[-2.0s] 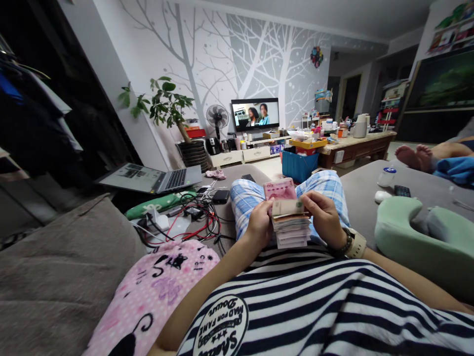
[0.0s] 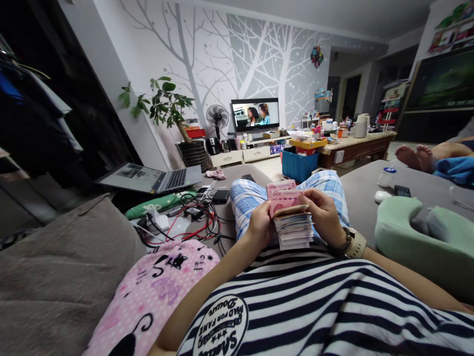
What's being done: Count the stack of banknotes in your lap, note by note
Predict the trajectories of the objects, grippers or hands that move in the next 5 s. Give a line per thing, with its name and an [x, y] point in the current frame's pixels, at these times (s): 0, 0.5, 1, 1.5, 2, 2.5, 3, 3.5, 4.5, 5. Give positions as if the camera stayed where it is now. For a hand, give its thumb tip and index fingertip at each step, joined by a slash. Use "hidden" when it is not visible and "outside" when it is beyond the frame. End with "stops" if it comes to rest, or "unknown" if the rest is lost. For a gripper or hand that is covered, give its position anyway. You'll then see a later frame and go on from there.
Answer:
right hand: [299, 195]/[301, 203] [299, 195]/[301, 204] [302, 196]/[301, 206] [301, 198]/[302, 210] [304, 198]/[302, 211] [298, 196]/[311, 207] [301, 191]/[307, 207] [302, 194]/[303, 205] [305, 196]/[304, 210] [305, 197]/[304, 214]

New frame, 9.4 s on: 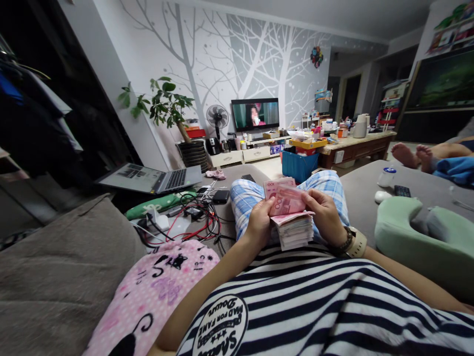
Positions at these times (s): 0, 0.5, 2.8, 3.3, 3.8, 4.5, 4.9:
right hand: [301, 193]/[307, 208] [301, 196]/[300, 206] [301, 197]/[302, 208] [302, 197]/[301, 208] [301, 197]/[302, 208] [301, 198]/[299, 211] [293, 200]/[305, 202]

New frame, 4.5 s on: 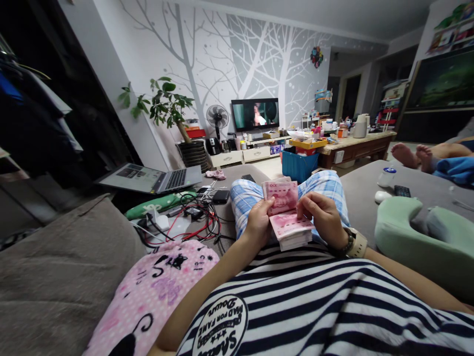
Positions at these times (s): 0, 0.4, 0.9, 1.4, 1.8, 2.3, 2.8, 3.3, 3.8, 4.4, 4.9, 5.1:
right hand: [301, 198]/[299, 211] [293, 200]/[305, 202] [300, 195]/[304, 209] [301, 196]/[302, 205] [301, 195]/[303, 207] stops

